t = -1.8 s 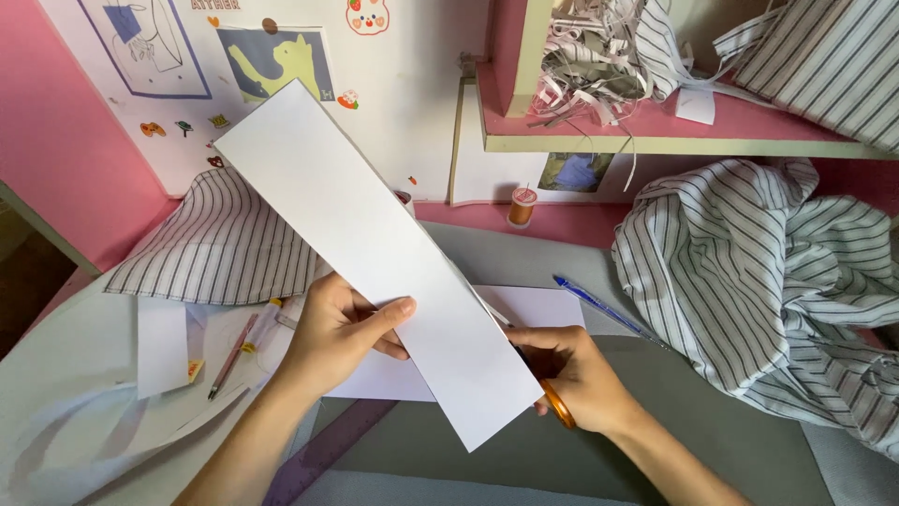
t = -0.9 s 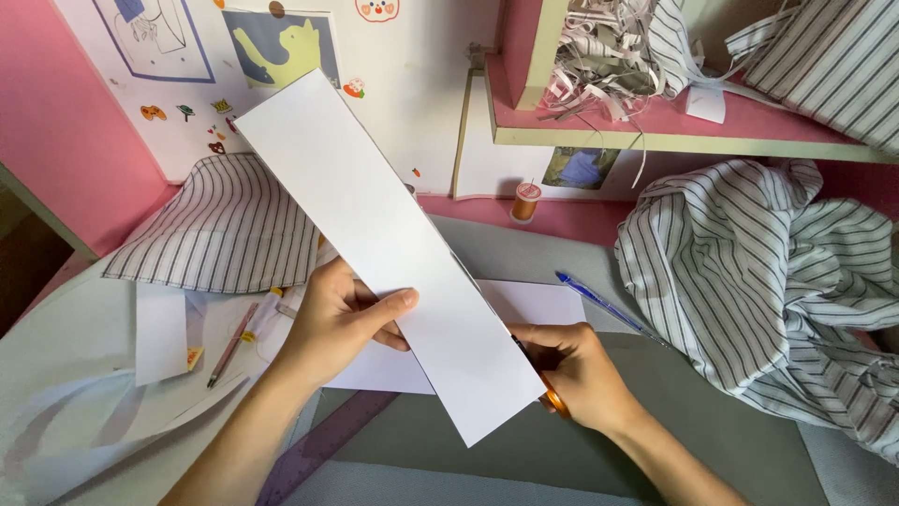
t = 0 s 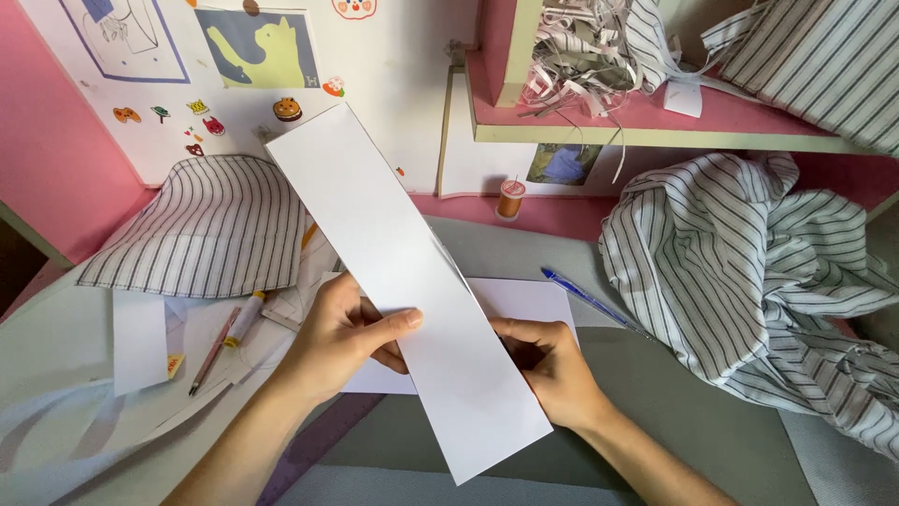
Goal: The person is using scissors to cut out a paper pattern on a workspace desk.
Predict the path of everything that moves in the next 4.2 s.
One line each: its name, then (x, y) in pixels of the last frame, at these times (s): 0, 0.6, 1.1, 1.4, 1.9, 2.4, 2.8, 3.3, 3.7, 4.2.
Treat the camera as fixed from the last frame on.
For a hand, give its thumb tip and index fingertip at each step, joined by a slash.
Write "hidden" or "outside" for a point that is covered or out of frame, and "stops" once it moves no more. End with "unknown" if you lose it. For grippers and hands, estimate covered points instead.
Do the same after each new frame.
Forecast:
long white paper strip: (407, 284) (407, 283) (401, 278) (401, 279) (414, 290) (435, 310) (435, 310) (402, 286) (433, 297) (419, 330)
orange-handled scissors: (494, 330) (505, 349) (504, 344) (503, 344) (510, 352) (505, 346) (501, 341) (541, 325) (513, 322) (495, 346)
left hand: (419, 320)/(410, 296) (418, 318)/(408, 295) (420, 320)/(411, 295) (419, 320)/(412, 295) (424, 324)/(414, 293) (440, 344)/(423, 300) (439, 343)/(423, 298) (414, 313)/(394, 269) (444, 332)/(431, 291) (393, 283)/(362, 248)
right hand: (483, 373)/(466, 326) (475, 379)/(463, 332) (496, 374)/(467, 327) (499, 370)/(468, 325) (478, 378)/(462, 331) (477, 371)/(465, 323) (494, 372)/(466, 323) (539, 362)/(517, 341) (480, 357)/(491, 328) (468, 389)/(478, 357)

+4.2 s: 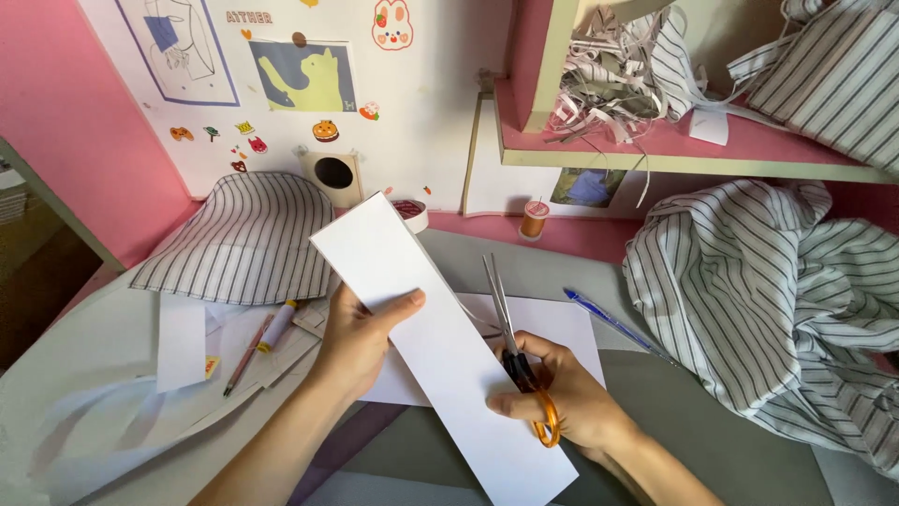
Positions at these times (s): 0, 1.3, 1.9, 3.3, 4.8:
long white paper strip: (442, 344) (447, 339) (427, 329) (447, 345) (452, 354)
orange-handled scissors: (517, 364) (537, 344) (527, 379) (522, 379) (519, 372)
left hand: (420, 297)/(391, 263) (422, 301)/(407, 278) (405, 284)/(384, 302) (431, 308)/(405, 275) (433, 313)/(411, 276)
right hand: (489, 405)/(499, 374) (507, 378)/(518, 356) (501, 404)/(493, 394) (499, 404)/(482, 369) (502, 390)/(493, 385)

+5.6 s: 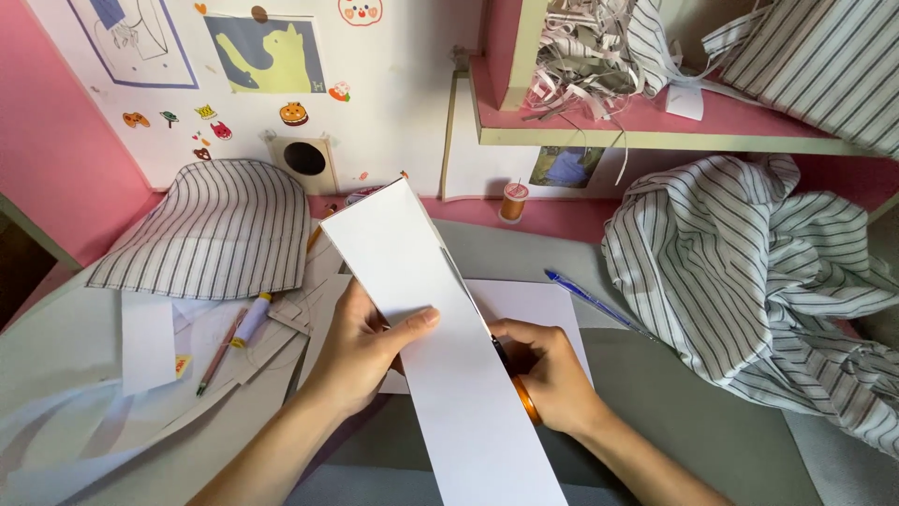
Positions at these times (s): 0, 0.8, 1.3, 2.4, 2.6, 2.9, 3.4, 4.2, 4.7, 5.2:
long white paper strip: (449, 358) (461, 369) (461, 368) (472, 383) (472, 385) (479, 397) (482, 400) (475, 384) (456, 346) (480, 349)
orange-handled scissors: (501, 354) (504, 349) (501, 346) (506, 337) (507, 339) (513, 334) (516, 334) (541, 297) (513, 338) (542, 331)
left hand: (434, 315)/(414, 273) (455, 334)/(433, 278) (453, 333)/(430, 276) (469, 353)/(448, 283) (470, 350)/(447, 283) (481, 364)/(461, 290) (486, 369)/(468, 295) (472, 353)/(446, 276) (436, 308)/(391, 247) (378, 264)/(331, 206)
right hand: (486, 382)/(464, 345) (477, 373)/(465, 337) (485, 372)/(465, 335) (479, 359)/(473, 326) (486, 359)/(472, 327) (486, 354)/(482, 336) (489, 352)/(484, 327) (520, 296)/(509, 303) (480, 373)/(484, 346) (525, 376)/(513, 338)

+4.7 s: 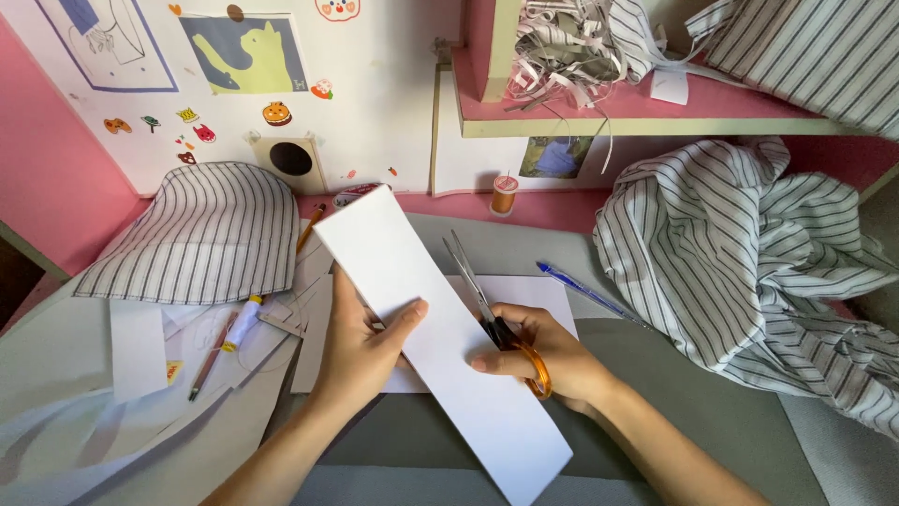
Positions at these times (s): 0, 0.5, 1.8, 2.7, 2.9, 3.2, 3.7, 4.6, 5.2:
long white paper strip: (441, 342) (467, 343) (371, 207) (354, 213) (383, 238) (272, 182) (278, 187) (265, 179) (267, 180)
orange-handled scissors: (499, 330) (529, 322) (553, 280) (512, 313) (515, 309) (516, 304) (503, 332) (501, 338) (499, 338)
left hand: (420, 304)/(372, 244) (358, 261)/(309, 204) (384, 290)/(382, 238) (420, 304)/(379, 233) (424, 316)/(391, 248) (390, 291)/(354, 237) (374, 286)/(332, 227) stops
right hand: (466, 367)/(470, 340) (512, 368)/(501, 330) (530, 300)/(527, 289) (472, 339)/(482, 310) (477, 337)/(485, 309) (489, 317)/(478, 303) (481, 358)/(477, 338) (472, 360)/(476, 348) (469, 368)/(469, 348)

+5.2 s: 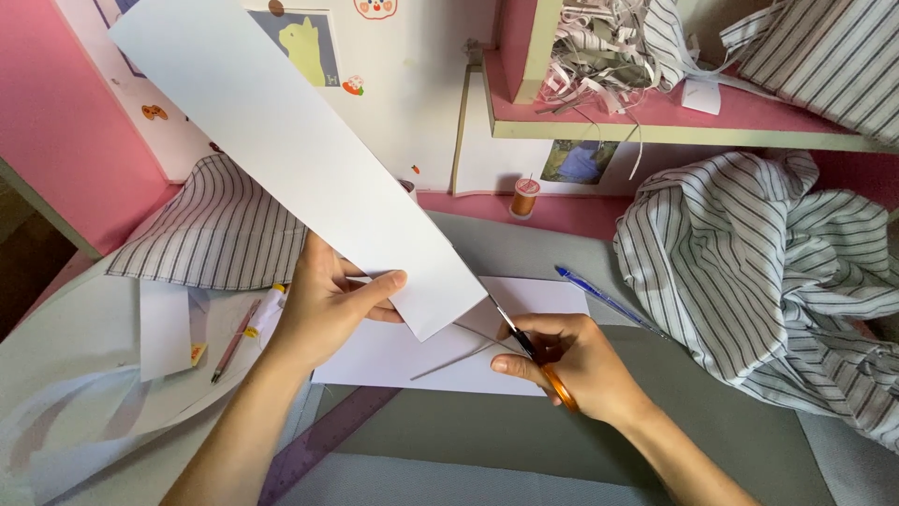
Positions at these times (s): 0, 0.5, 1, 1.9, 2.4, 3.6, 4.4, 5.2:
long white paper strip: (309, 171) (314, 173) (313, 171) (329, 177) (317, 170) (378, 201) (381, 208) (417, 238)
left hand: (401, 280)/(362, 220) (403, 280)/(365, 227) (403, 280)/(364, 222) (403, 280)/(362, 226) (399, 279)/(359, 226) (428, 305)/(388, 221) (425, 302)/(388, 221) (448, 325)/(419, 250)
right hand: (492, 366)/(492, 347) (500, 361)/(498, 351) (493, 365)/(496, 353) (504, 367)/(515, 363) (492, 365)/(496, 359) (504, 357)/(485, 343) (499, 356)/(484, 338) (514, 376)/(491, 351)

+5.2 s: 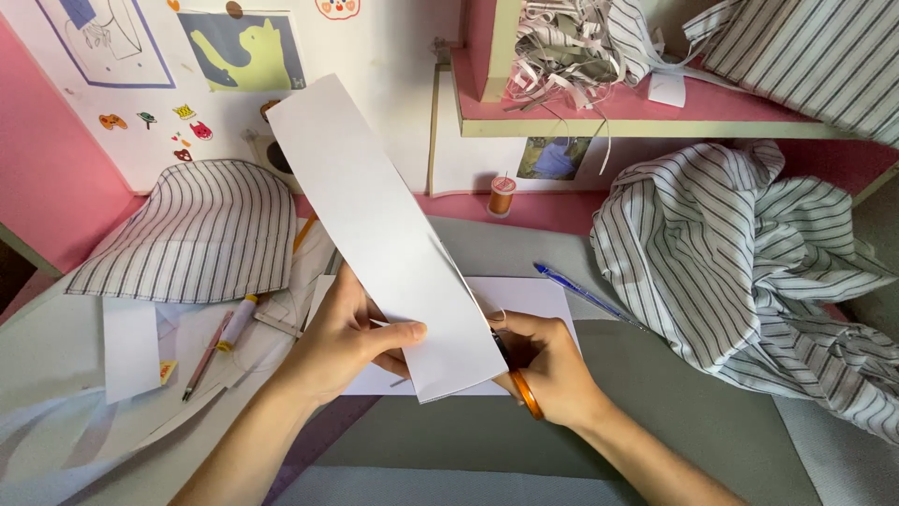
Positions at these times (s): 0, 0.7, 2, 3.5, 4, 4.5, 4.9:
long white paper strip: (389, 242) (395, 244) (422, 266) (381, 260) (350, 261) (362, 286) (399, 309)
orange-handled scissors: (501, 346) (503, 348) (504, 347) (502, 337) (512, 330) (514, 348) (501, 346)
left hand: (423, 330)/(392, 255) (427, 336)/(398, 261) (443, 355)/(424, 283) (420, 303)/(394, 258) (340, 251)/(325, 234) (351, 253)/(337, 243) (391, 279)/(384, 269)
right hand: (494, 377)/(468, 353) (497, 377)/(474, 357) (469, 361)/(464, 336) (470, 372)/(479, 360) (483, 366)/(486, 357) (519, 383)/(514, 385) (479, 358)/(471, 363)

